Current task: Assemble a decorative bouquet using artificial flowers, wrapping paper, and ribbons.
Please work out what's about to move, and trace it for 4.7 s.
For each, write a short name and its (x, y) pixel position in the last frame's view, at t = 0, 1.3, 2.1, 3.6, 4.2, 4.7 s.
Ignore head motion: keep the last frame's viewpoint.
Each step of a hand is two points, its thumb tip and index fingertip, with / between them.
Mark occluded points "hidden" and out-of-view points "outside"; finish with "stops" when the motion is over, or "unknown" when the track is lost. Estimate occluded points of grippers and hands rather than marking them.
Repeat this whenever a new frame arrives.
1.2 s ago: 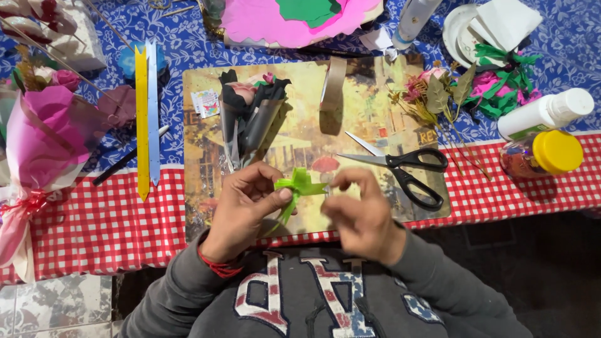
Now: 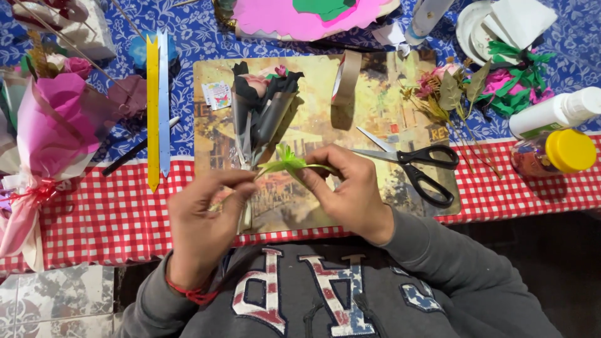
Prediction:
lime green ribbon bow: (286, 162) (285, 178) (278, 206) (248, 163) (266, 178) (270, 178)
left hand: (254, 183)/(248, 166) (275, 181)/(273, 163) (257, 203)/(265, 200) (254, 171)/(247, 177) (273, 179)/(259, 177) (267, 178)/(265, 176)
right hand: (300, 173)/(304, 165) (285, 250)/(273, 232) (277, 223)/(270, 211) (259, 154)/(271, 170) (274, 168)/(279, 180) (279, 179)/(281, 185)

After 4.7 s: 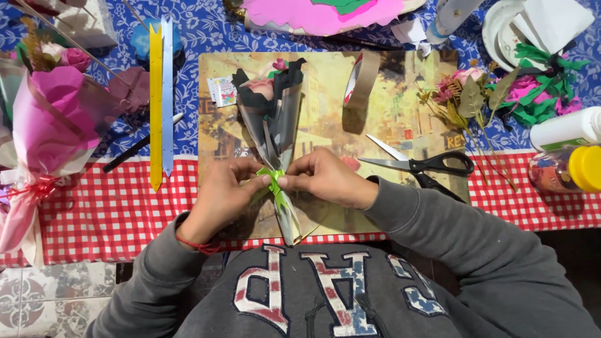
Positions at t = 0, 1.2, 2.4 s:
lime green ribbon bow: (273, 179) (280, 177) (299, 175)
black-wrapped flower bouquet: (273, 127) (277, 131) (229, 126)
left hand: (270, 179)/(268, 177) (276, 179)/(284, 179) (292, 181)/(284, 162)
right hand: (282, 181)/(283, 186) (291, 173)/(291, 178) (313, 231)/(302, 225)

